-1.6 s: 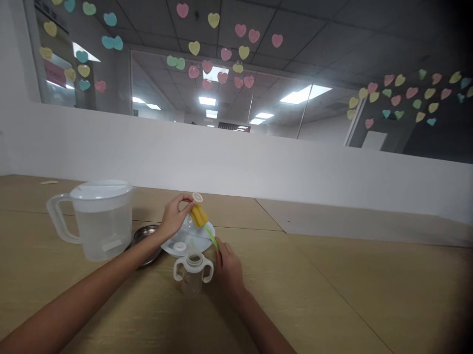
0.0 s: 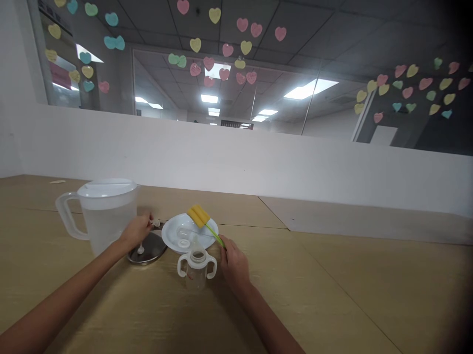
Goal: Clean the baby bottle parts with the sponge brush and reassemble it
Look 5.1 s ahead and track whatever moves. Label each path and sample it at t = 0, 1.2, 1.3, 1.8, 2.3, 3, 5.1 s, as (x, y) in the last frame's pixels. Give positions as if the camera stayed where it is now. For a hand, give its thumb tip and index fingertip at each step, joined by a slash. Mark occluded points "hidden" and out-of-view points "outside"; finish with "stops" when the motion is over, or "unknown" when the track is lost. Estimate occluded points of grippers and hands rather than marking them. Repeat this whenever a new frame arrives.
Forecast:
yellow sponge brush with green handle: (206, 225) (206, 228) (200, 233) (197, 237) (211, 220) (212, 223) (209, 226)
silicone nipple with weighted straw: (155, 225) (150, 249) (150, 249) (150, 249) (150, 249) hidden hidden
clear dome bottle cap: (183, 232) (179, 211) (176, 218) (178, 230) (154, 220) (153, 228) (153, 228)
left hand: (151, 225)/(153, 221) (179, 207)/(182, 203) (183, 209)/(186, 206) (186, 217)/(185, 226) (151, 225)/(162, 213) (196, 237)/(198, 236) (191, 238)/(188, 239)

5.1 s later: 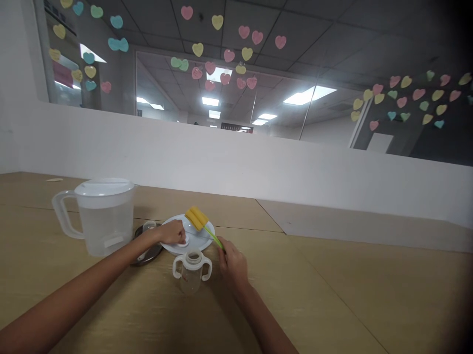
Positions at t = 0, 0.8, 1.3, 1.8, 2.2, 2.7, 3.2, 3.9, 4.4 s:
yellow sponge brush with green handle: (205, 227) (205, 234) (204, 227) (206, 227) (209, 225) (216, 220) (197, 234) (207, 241) (204, 232)
clear baby bottle with white handles: (192, 270) (192, 270) (192, 270) (192, 270) (192, 270) (193, 255) (169, 217) (187, 227) (185, 202)
white screw collar ring: (183, 241) (192, 218) (180, 217) (145, 239) (144, 241) stops
left hand: (187, 239)/(184, 240) (194, 222)/(193, 213) (178, 222)/(184, 205) (143, 240)/(145, 238) (173, 242)/(177, 232) (196, 266)/(198, 238) (172, 221)/(181, 209) (190, 227)/(204, 223) (186, 211)/(198, 209)
right hand: (222, 247)/(217, 238) (218, 251)/(213, 240) (219, 249)/(215, 237) (223, 249)/(218, 238) (223, 248)/(219, 238) (227, 245)/(224, 233) (217, 251)/(211, 240) (213, 251)/(209, 240) (219, 248)/(216, 246)

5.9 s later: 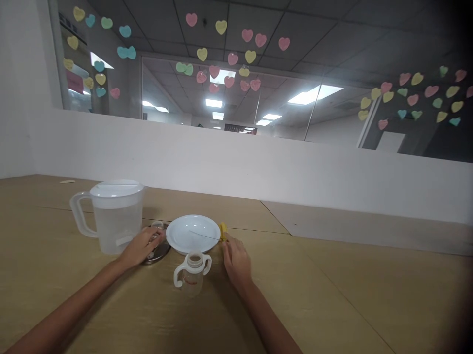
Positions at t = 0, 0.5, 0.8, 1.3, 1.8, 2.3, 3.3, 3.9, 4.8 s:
yellow sponge brush with green handle: (224, 234) (222, 248) stops
silicone nipple with weighted straw: hidden hidden hidden (169, 219) (184, 235) (183, 249) (184, 247) (186, 252) (192, 262)
thin wire straw brush: (203, 235) (203, 235) (201, 233) (199, 233) (203, 234) (201, 242) (184, 274) (180, 267) (182, 269)
left hand: (163, 234)/(165, 236) (163, 240)/(166, 240) (155, 241)/(160, 240) (169, 236)/(175, 225) (184, 248)/(189, 237) (183, 251)/(182, 252) (181, 248)/(183, 244) (182, 249)/(187, 244) (187, 259)/(195, 253)
right hand: (225, 243)/(223, 234) (219, 249)/(214, 244) (216, 249)/(214, 238) (215, 247)/(214, 235) (217, 246)/(216, 233) (223, 243)/(218, 237) (197, 322)/(187, 317) (195, 294)/(187, 293) (193, 278)/(186, 271)

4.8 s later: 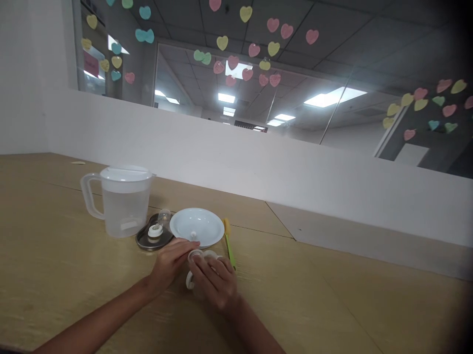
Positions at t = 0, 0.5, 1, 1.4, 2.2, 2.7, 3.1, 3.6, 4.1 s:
silicone nipple with weighted straw: (195, 255) (193, 249) (189, 243) (185, 238) (200, 228) (215, 215) (217, 231) (212, 254) (212, 254)
thin wire straw brush: (193, 263) (194, 264) (194, 262) (204, 250) (215, 237) (216, 234) (214, 233) (211, 232) (200, 231)
left hand: (192, 251)/(200, 246) (188, 243)/(196, 242) (186, 240)/(193, 235) (182, 234)/(187, 231) (197, 228)/(199, 230) (216, 221)/(218, 221) (218, 238)/(222, 236) (191, 233)/(196, 232) (160, 228)/(163, 226)
right hand: (197, 271)/(191, 263) (200, 300)/(188, 288) (203, 305)/(192, 296) (215, 299)/(204, 299) (230, 241)/(226, 240) (227, 241)/(222, 237) (228, 240)/(223, 236) (227, 241)/(223, 238) (229, 241)/(226, 233)

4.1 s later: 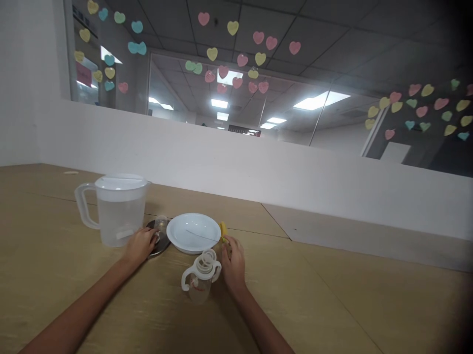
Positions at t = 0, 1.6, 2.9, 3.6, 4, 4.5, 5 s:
clear baby bottle with white handles: (201, 277) (201, 277) (194, 273) stops
silicone nipple with weighted straw: (208, 258) (208, 258) hidden (202, 249) (201, 248) (201, 248) (197, 247)
white screw collar ring: (154, 237) (194, 331) (199, 259) (198, 258) (197, 257) (195, 260) (191, 259)
right hand: (225, 244)/(222, 237) (188, 315)/(184, 308) (205, 254)/(203, 246) (207, 264)/(203, 261) (193, 284)/(186, 272) (206, 268)/(206, 254) (204, 270)/(203, 259)

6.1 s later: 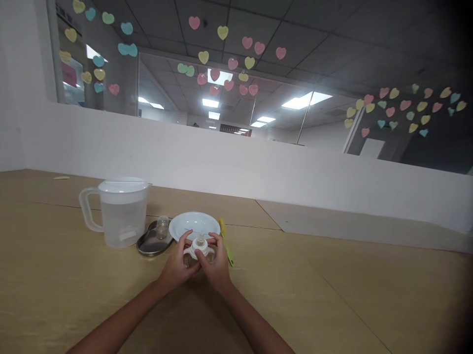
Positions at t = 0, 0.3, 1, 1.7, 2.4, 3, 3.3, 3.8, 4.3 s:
clear dome bottle cap: (163, 226) (163, 226) (164, 223) (166, 218) (198, 239) stops
left hand: (200, 259)/(192, 230) (200, 258)/(192, 230) (163, 226)/(167, 217) (170, 219)/(168, 213) (196, 248)/(196, 229) stops
right hand: (200, 250)/(209, 235) (201, 250)/(208, 234) (199, 250)/(205, 237) (198, 252)/(205, 238) (201, 253)/(203, 238) (201, 253)/(203, 241) stops

